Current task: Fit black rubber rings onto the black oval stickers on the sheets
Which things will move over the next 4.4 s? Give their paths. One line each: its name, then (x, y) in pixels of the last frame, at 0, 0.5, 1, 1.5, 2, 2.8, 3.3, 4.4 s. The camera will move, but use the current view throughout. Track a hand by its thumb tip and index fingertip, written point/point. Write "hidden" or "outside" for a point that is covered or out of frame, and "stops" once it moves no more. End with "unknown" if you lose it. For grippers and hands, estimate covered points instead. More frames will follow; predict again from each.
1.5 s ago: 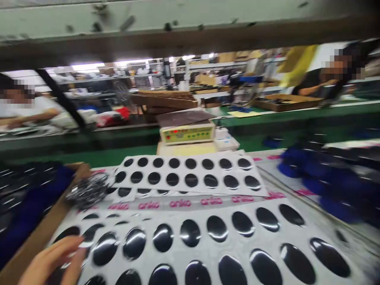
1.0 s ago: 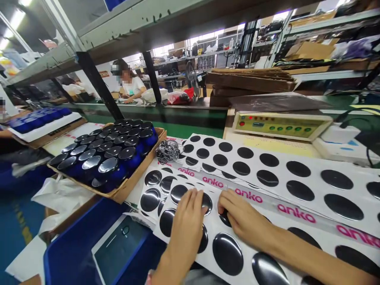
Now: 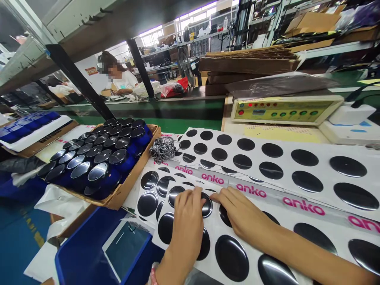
white sheet of black oval stickers: (258, 245) (259, 248) (256, 249) (257, 246) (255, 245) (246, 240) (242, 237) (238, 234)
bunch of thin black rings: hidden hidden hidden hidden hidden (161, 217) hidden (101, 264)
left hand: (199, 201)/(203, 189) (193, 208)/(198, 208) (171, 229)/(170, 232) (202, 235)/(205, 228) (190, 240)/(198, 230) (164, 227)/(177, 213) (168, 223)/(168, 227) (108, 238)/(87, 260)
right hand: (236, 212)/(211, 200) (235, 211)/(210, 199) (232, 212)/(209, 202) (230, 207)/(210, 201) (230, 206)/(209, 201) (210, 216)/(197, 208) (191, 228)/(180, 210) (187, 224)/(179, 210)

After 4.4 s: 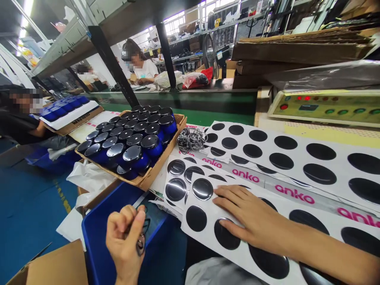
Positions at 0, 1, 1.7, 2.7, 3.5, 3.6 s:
white sheet of black oval stickers: (279, 236) (275, 227) (276, 226) (278, 226) outside outside
bunch of thin black rings: (141, 237) (190, 201) (192, 199) (185, 201) (194, 137) hidden
thin black ring: (202, 188) (197, 183) (196, 176) (209, 108) hidden hidden
left hand: (146, 215)/(128, 231) (199, 205)/(192, 185) (199, 205)/(192, 184) (197, 195)/(198, 192) (204, 138)/(202, 133) (204, 141)/(203, 131)
right hand: (220, 216)/(211, 201) (204, 190)/(204, 192) (206, 193)/(205, 189) (208, 112)/(209, 112) (215, 153)/(212, 153) (268, 155)/(253, 155)

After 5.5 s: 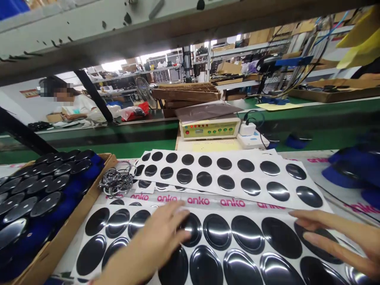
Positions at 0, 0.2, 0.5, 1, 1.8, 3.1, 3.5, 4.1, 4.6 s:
white sheet of black oval stickers: (211, 249) (205, 249) (220, 258) (275, 273) outside outside outside (323, 281) (308, 281)
bunch of thin black rings: hidden hidden hidden hidden hidden (343, 259) (348, 253) outside outside
left hand: (189, 225)/(192, 205) outside/(240, 244) outside/(352, 278) (368, 283)/outside outside (349, 271)/(335, 248) (333, 251)/(343, 260) outside outside

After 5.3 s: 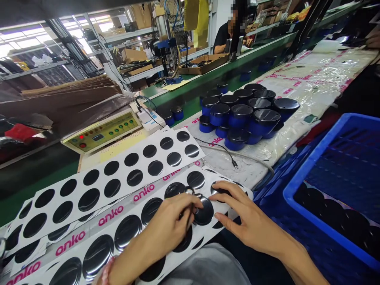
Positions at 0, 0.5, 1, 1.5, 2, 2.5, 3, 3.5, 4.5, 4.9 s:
white sheet of black oval stickers: (138, 247) (138, 249) (136, 241) (134, 247) (132, 248) (125, 253) (124, 260) stops
bunch of thin black rings: (191, 212) (205, 228) (135, 187) (189, 206) (186, 207) (145, 210) (183, 251) (166, 255) (180, 256) (179, 257)
left hand: (192, 209)/(205, 209) (202, 215)/(203, 217) (149, 183)/(151, 185) (180, 201)/(181, 197) (180, 202)/(183, 202) (150, 206)/(155, 210) (189, 238)/(181, 227) (175, 230)/(179, 231) (188, 239)/(182, 230) (185, 239)/(179, 234)
right hand: (218, 214)/(210, 201) (212, 207)/(211, 201) (208, 209)/(199, 197) (199, 207)/(190, 197) (199, 207)/(190, 198) (197, 206)/(188, 197) (197, 208)/(188, 197) (196, 227)/(187, 200) stops

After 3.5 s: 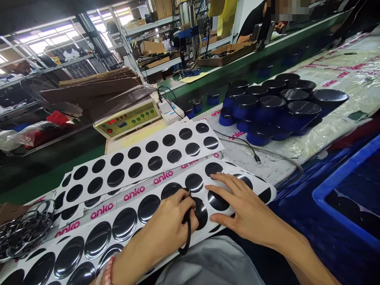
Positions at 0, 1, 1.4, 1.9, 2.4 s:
bunch of thin black rings: (186, 233) (198, 236) (198, 238) stops
left hand: (194, 213)/(198, 214) (206, 224)/(200, 215) (204, 223)/(197, 217) (203, 223)/(199, 217) (202, 226)/(197, 218)

